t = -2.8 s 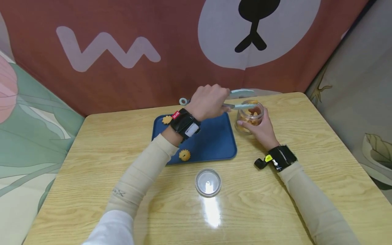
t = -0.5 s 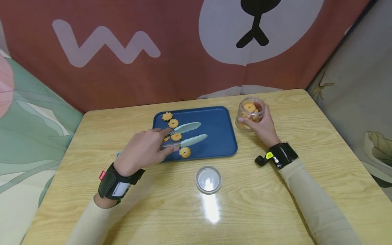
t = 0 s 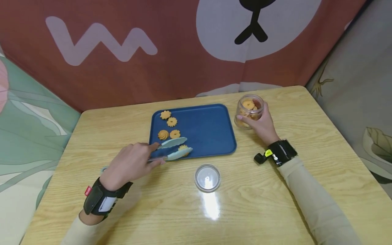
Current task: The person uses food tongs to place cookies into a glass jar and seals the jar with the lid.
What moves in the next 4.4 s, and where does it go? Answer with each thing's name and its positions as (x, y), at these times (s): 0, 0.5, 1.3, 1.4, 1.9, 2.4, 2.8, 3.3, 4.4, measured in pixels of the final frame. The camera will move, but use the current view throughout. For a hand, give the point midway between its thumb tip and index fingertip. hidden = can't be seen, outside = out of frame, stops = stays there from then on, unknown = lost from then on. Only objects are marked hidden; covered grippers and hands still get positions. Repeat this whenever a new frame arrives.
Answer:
light blue food tongs: (157, 153) (157, 154) (156, 154) (157, 153) (162, 145) (173, 130) (191, 113) (210, 100) (221, 101)
golden flower-shaped cookie: (183, 150) (185, 149) (185, 150) (186, 149) (192, 140) (206, 125) (225, 109) (241, 98) (246, 103)
left hand: (164, 155) (163, 157) (164, 157) (163, 156) (169, 149) (182, 133) (200, 116) (221, 102) (227, 108)

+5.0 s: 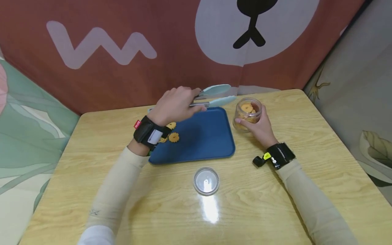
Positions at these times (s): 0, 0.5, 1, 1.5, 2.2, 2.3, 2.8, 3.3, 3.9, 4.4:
light blue food tongs: (198, 100) (171, 115) (155, 131) (149, 137) (151, 141) (152, 141) (154, 143) (158, 143) (165, 135) (179, 126)
golden flower-shaped cookie: (174, 137) (174, 137) (174, 137) (174, 137) (178, 135) (179, 135) (180, 135) (184, 135) (193, 126) (209, 117)
left hand: (207, 102) (180, 118) (164, 132) (156, 140) (157, 145) (157, 145) (160, 145) (165, 144) (172, 137) (187, 128)

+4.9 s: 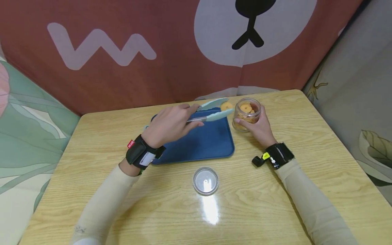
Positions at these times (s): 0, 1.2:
light blue food tongs: (196, 115) (220, 104)
golden flower-shaped cookie: (227, 107) (247, 108)
left hand: (204, 116) (229, 109)

